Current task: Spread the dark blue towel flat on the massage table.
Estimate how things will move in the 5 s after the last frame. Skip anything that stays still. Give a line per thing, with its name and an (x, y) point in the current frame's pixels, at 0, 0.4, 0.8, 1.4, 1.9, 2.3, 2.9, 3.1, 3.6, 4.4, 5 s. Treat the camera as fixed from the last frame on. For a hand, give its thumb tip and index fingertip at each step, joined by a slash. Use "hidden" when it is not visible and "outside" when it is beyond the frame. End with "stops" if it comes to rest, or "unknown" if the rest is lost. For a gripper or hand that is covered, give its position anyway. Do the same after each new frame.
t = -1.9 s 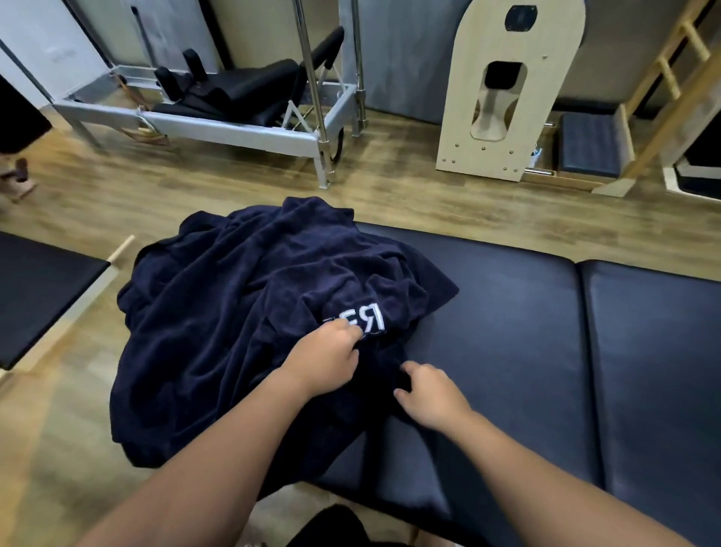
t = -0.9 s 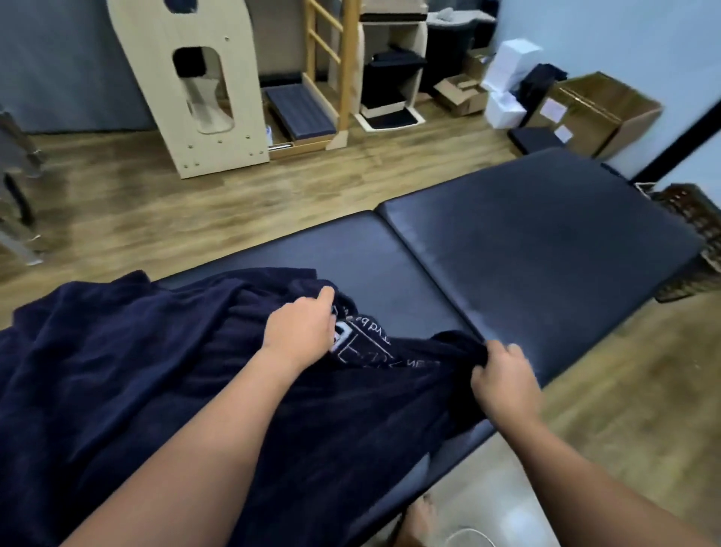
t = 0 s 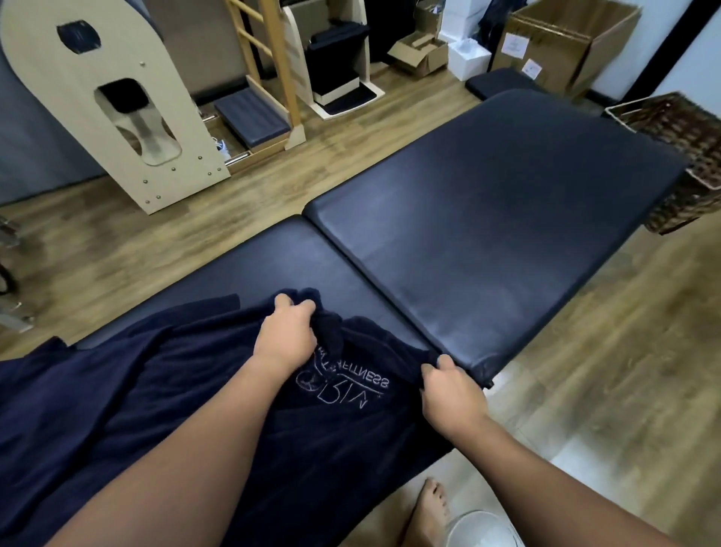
dark blue towel with white logo: (265, 417) (374, 370) (434, 300) (497, 225) (558, 182) (506, 165) (542, 167) (501, 149) (495, 154) (483, 158) (494, 184)
left hand: (298, 328)/(305, 325) (381, 273)/(382, 273) (430, 223)/(433, 221) (489, 156)/(486, 158) (544, 130)/(536, 125) (572, 171)/(538, 148) (557, 149)/(541, 123) (529, 138)/(518, 127) (530, 172)/(501, 132) (529, 173)/(498, 133) (533, 172)/(505, 144)
right hand: (433, 388)/(428, 379) (526, 337)/(525, 332) (564, 278)/(565, 275) (636, 212)/(631, 209) (668, 156)/(674, 143) (615, 193)/(623, 166) (610, 173)/(621, 140) (595, 153)/(589, 131) (526, 108)/(524, 90) (496, 118)/(487, 111) (558, 182)/(542, 165)

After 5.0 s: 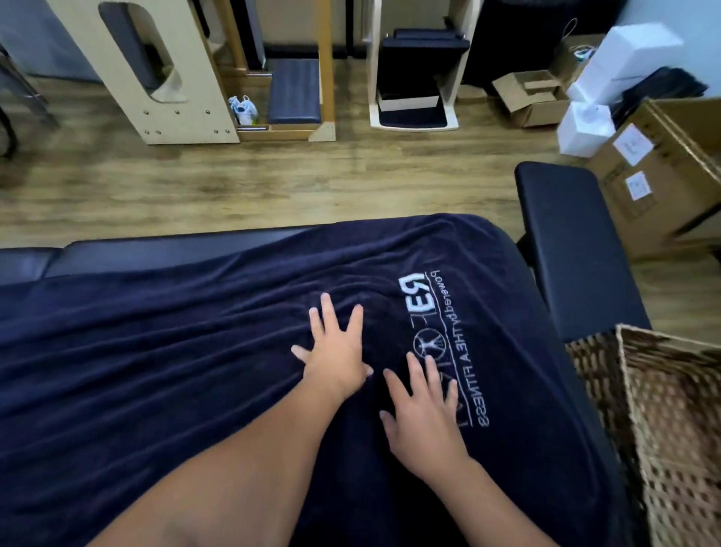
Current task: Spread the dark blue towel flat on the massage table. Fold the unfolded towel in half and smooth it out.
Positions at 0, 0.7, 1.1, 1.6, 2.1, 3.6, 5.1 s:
dark blue towel with white logo: (242, 372) (131, 434) (117, 463) (129, 488) (164, 487) (21, 460) (63, 352)
left hand: (368, 372)/(361, 306) outside outside outside outside outside (11, 305)/(16, 277)
right hand: (383, 415)/(388, 371) outside outside outside outside (33, 541)/(63, 515) (78, 294)/(105, 265)

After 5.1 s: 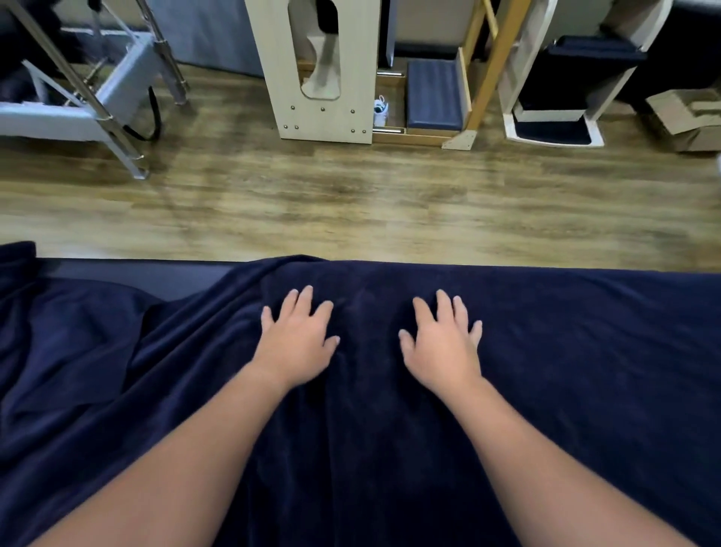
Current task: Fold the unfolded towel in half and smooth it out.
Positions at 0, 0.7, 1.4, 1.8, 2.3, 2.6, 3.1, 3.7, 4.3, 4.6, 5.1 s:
dark blue towel with white logo: (394, 395) (360, 435) (226, 540) outside outside (316, 544) outside outside outside outside outside
left hand: (337, 335)/(328, 301) (80, 428)/(87, 397) (33, 345)/(29, 325) (94, 371)/(94, 345) (143, 405)/(194, 363) outside/(48, 510) outside (211, 427)/(278, 416) (305, 386)/(297, 382) (443, 407)/(433, 391) (653, 374)/(638, 350)
right hand: (404, 331)/(419, 299) (254, 476)/(259, 426) (87, 536)/(85, 498) (87, 537)/(125, 546) outside (120, 546)/outside outside/(74, 515) outside outside outside outside

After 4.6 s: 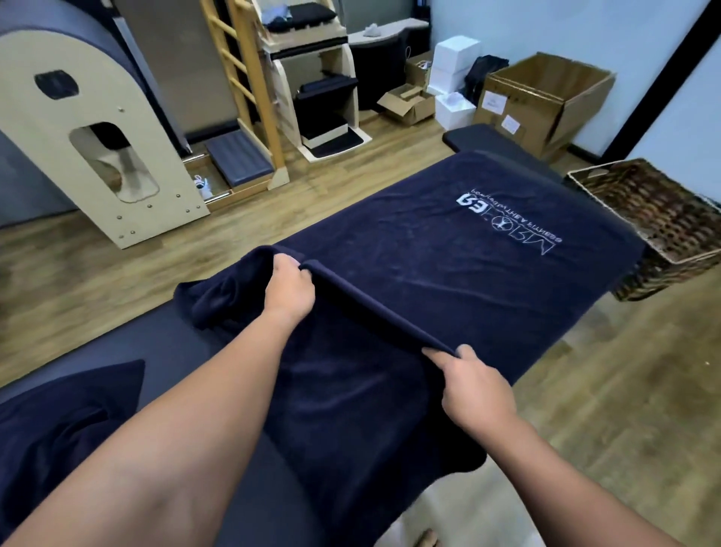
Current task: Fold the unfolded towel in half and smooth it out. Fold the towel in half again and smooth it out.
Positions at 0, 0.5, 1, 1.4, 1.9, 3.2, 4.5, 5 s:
dark blue towel with white logo: (389, 327) (441, 276) (486, 244) (533, 221) (484, 231) (518, 249) (454, 222) (447, 216)
left hand: (302, 269)/(295, 268) (384, 207)/(377, 202) (460, 169)/(448, 162) (505, 143)/(503, 140) (519, 237)/(508, 224) (476, 369)/(451, 356) (462, 250)/(428, 207) (466, 248)/(427, 210)
right hand: (459, 379)/(421, 338) (544, 297)/(506, 260) (599, 251)/(573, 213) (617, 224)/(597, 191) (607, 232)/(592, 221) (567, 292)/(544, 274) (442, 196)/(439, 193) (435, 164)/(429, 167)

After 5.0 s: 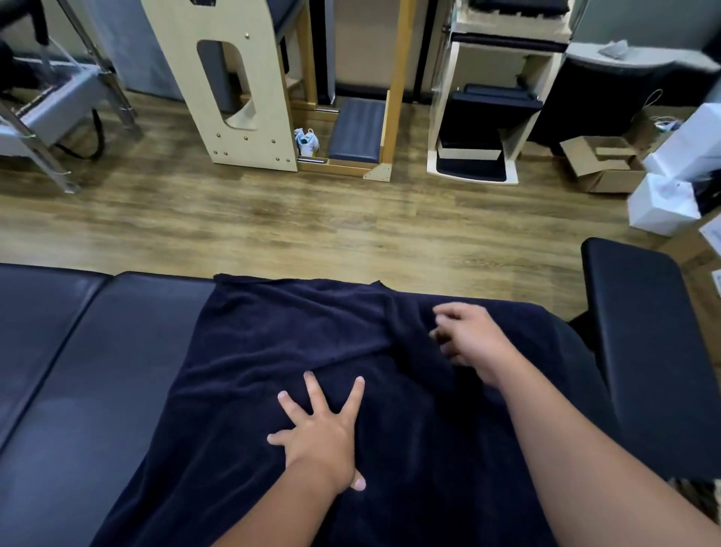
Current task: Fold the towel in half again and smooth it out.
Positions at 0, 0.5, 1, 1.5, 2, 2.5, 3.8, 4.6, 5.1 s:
dark blue towel with white logo: (377, 412) (353, 405) (369, 392) (379, 404) (390, 401) (363, 397) (317, 404) (325, 404) (356, 436)
left hand: (362, 484)/(360, 377) (258, 299)/(259, 279) (284, 278)/(256, 245) (326, 325)/(304, 280) (394, 366)/(387, 292) (224, 301)/(210, 306) (184, 275)/(182, 280) (281, 324)/(257, 278) (286, 373)/(291, 347)
right hand: (432, 317)/(426, 312) (439, 327)/(455, 343) (505, 283)/(517, 270) (501, 328)/(513, 316) (556, 315)/(549, 303) (420, 316)/(424, 301) (314, 335)/(343, 281) (310, 338)/(351, 281) (484, 383)/(511, 363)

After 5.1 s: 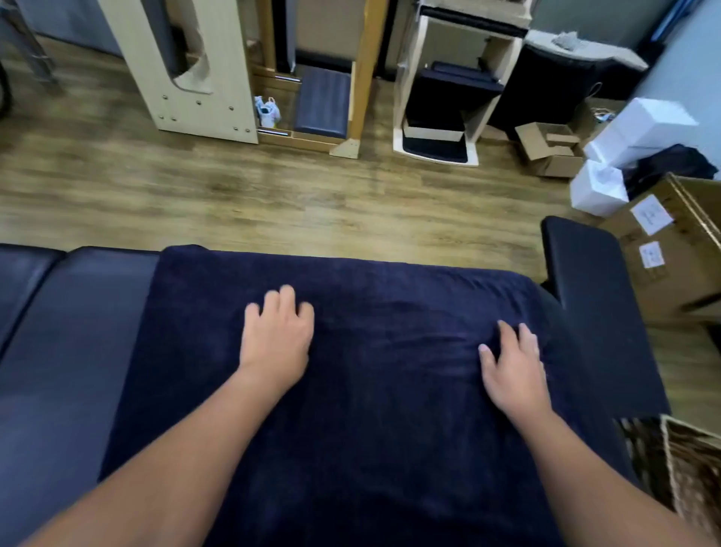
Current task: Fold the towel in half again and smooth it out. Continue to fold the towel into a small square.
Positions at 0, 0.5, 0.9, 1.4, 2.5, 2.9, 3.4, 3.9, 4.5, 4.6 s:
dark blue towel with white logo: (366, 406) (363, 444) (380, 500) (395, 536) outside (390, 406) (384, 358) (381, 388) outside outside
left hand: (290, 349)/(294, 322) (413, 502)/(418, 428) outside/(455, 533) outside outside (176, 371)/(191, 346) (268, 450)/(270, 402) (239, 503)/(247, 483) outside outside
right hand: (484, 347)/(505, 327) (569, 461)/(570, 427) (578, 522)/(601, 489) outside outside (577, 393)/(559, 385) (486, 427)/(472, 395) (503, 504)/(473, 449) outside outside

